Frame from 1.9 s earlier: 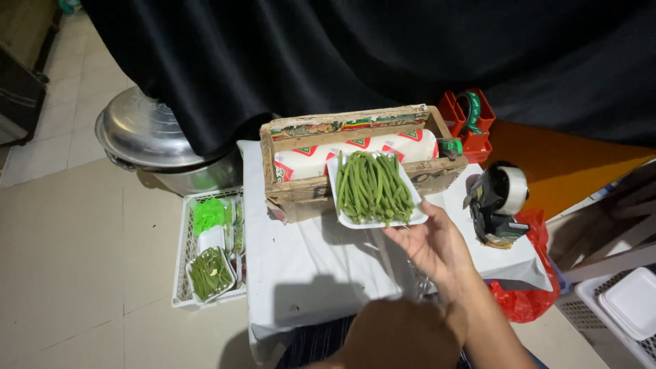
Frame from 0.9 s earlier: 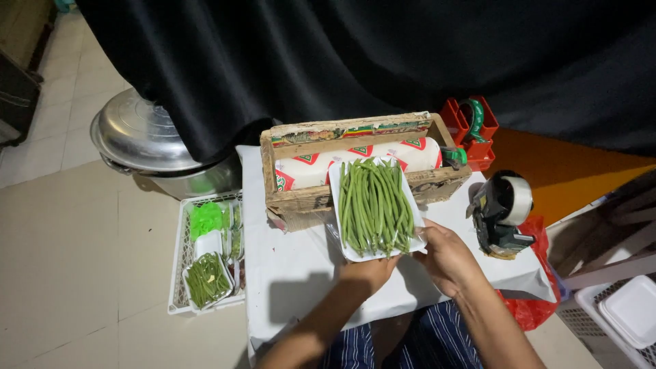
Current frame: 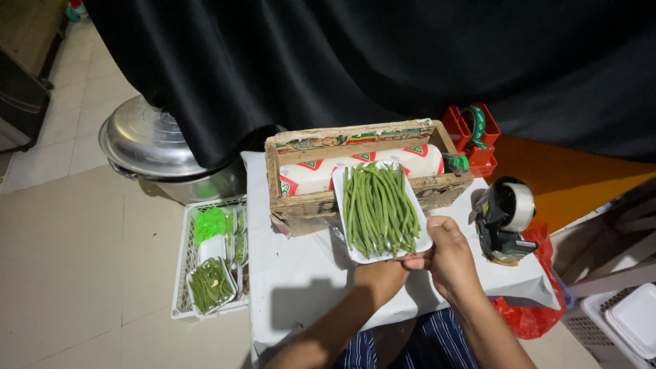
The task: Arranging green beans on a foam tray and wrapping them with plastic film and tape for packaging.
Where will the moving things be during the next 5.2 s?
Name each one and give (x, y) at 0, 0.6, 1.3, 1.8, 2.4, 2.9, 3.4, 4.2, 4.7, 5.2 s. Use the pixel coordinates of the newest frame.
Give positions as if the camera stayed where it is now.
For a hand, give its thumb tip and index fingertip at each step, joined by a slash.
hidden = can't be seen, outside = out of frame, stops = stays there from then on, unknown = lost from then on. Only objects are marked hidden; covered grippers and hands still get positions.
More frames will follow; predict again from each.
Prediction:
foam tray of green beans: (381, 211) (381, 212) (381, 210) (380, 210) (377, 207) (377, 209) (383, 216) (396, 218) (389, 198) (388, 206)
clear plastic film sheet: (382, 248) (382, 249) (382, 249) (381, 248) (380, 246) (381, 280) (395, 255) (425, 208) (404, 254) (394, 276)
left hand: (415, 250)/(412, 251) (413, 263)/(408, 265) (400, 270)/(395, 267) (399, 257)/(402, 240) (396, 253)/(401, 243) (417, 323)/(409, 323) (494, 300)/(498, 271) (519, 96)/(489, 94) unknown
right hand: (432, 226)/(423, 222) (435, 213)/(411, 221) (435, 225)/(425, 232) (425, 212)/(410, 229) (425, 212)/(406, 227) (411, 218)/(397, 217) (417, 223)/(409, 203) (424, 212)/(411, 197) (427, 195)/(412, 194) (423, 202)/(413, 196)

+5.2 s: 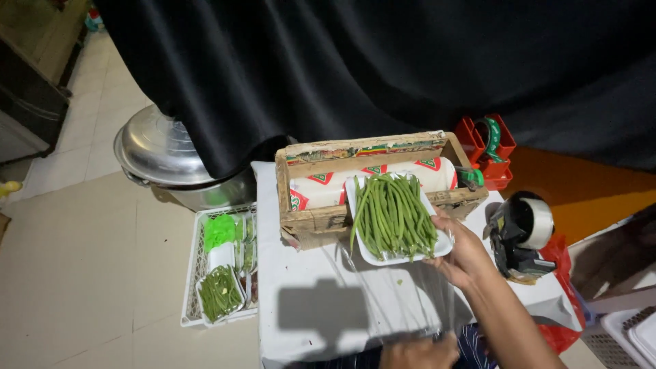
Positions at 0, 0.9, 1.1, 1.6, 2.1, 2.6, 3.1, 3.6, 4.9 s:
foam tray of green beans: (396, 217) (393, 221) (392, 219) (390, 223) (391, 222) (393, 215) (390, 188) (380, 166) (367, 102)
clear plastic film sheet: (402, 289) (391, 244) (390, 243) (384, 247) (391, 239) (393, 227) (390, 198) (382, 175) (374, 110)
green utility knife: (472, 177) (472, 177) (472, 177) (472, 177) (472, 177) (472, 177) (472, 177) (465, 161) (371, 157)
left hand: (451, 344)/(454, 324) (386, 238)/(400, 223) (370, 248)/(382, 237) (327, 324)/(337, 310) (323, 212)/(372, 211) (370, 192)/(366, 203) (372, 178)/(378, 180) (362, 171)/(360, 176) (355, 90)/(363, 100)
right hand: (431, 214)/(421, 208) (432, 223)/(424, 218) (431, 223)/(424, 216) (430, 225)/(423, 218) (432, 227)/(427, 220) (432, 220)/(426, 211) (432, 193)/(426, 182) (454, 161)/(460, 158) (382, 165)/(386, 162)

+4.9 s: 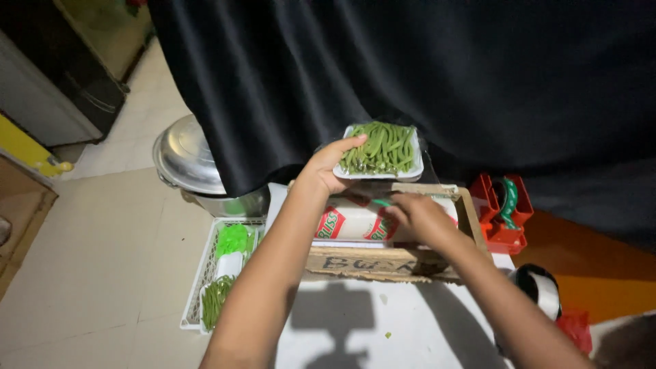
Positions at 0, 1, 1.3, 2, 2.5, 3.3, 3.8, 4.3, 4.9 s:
foam tray of green beans: (379, 151) (377, 152) (379, 157) (386, 152) (387, 150) (399, 136) (389, 146) (396, 148) (450, 187)
clear plastic film sheet: (385, 159) (383, 160) (383, 164) (390, 159) (391, 157) (401, 143) (388, 153) (396, 155) (447, 196)
green utility knife: (377, 201) (398, 188) (445, 193) (495, 204) (483, 208) (464, 214) (467, 208) (470, 203) (482, 328)
left hand: (369, 139)/(376, 147) (369, 139)/(375, 147) (368, 146)/(375, 154) (375, 138)/(385, 141) (377, 133)/(382, 140) (387, 123)/(395, 121) (378, 135)/(388, 128) (385, 133)/(395, 128) (440, 180)/(446, 175)
right hand: (387, 210)/(392, 207) (421, 196)/(422, 196) (482, 204)/(470, 196) (531, 224)/(521, 214) (384, 192)/(381, 189) (499, 236)/(487, 213) (375, 192)/(371, 185) (487, 222)/(489, 220) (488, 328)/(476, 348)

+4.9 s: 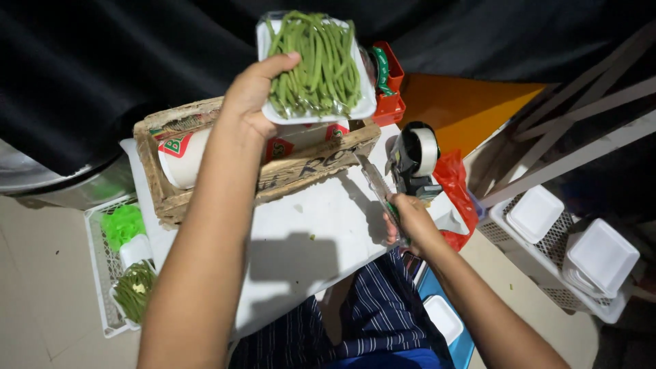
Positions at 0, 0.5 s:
foam tray of green beans: (314, 68) (334, 116)
clear plastic film sheet: (315, 79) (335, 126)
green utility knife: (383, 198) (352, 207)
left hand: (300, 61)/(306, 54) (323, 115)/(324, 115)
right hand: (388, 196)/(384, 216) (374, 211)/(371, 202)

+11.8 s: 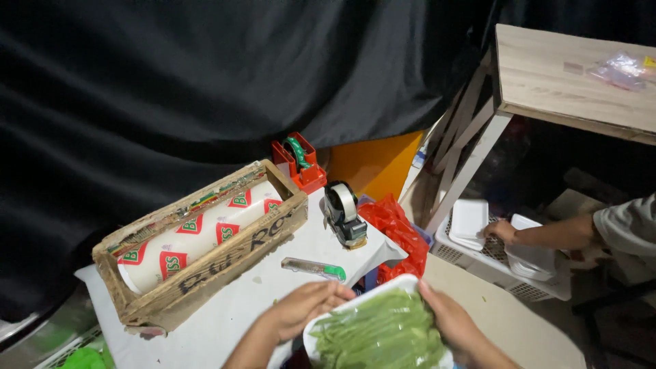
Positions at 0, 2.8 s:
foam tray of green beans: (377, 333) (369, 361)
clear plastic film sheet: (377, 333) (369, 361)
left hand: (338, 285)/(354, 298) (325, 361)/(327, 362)

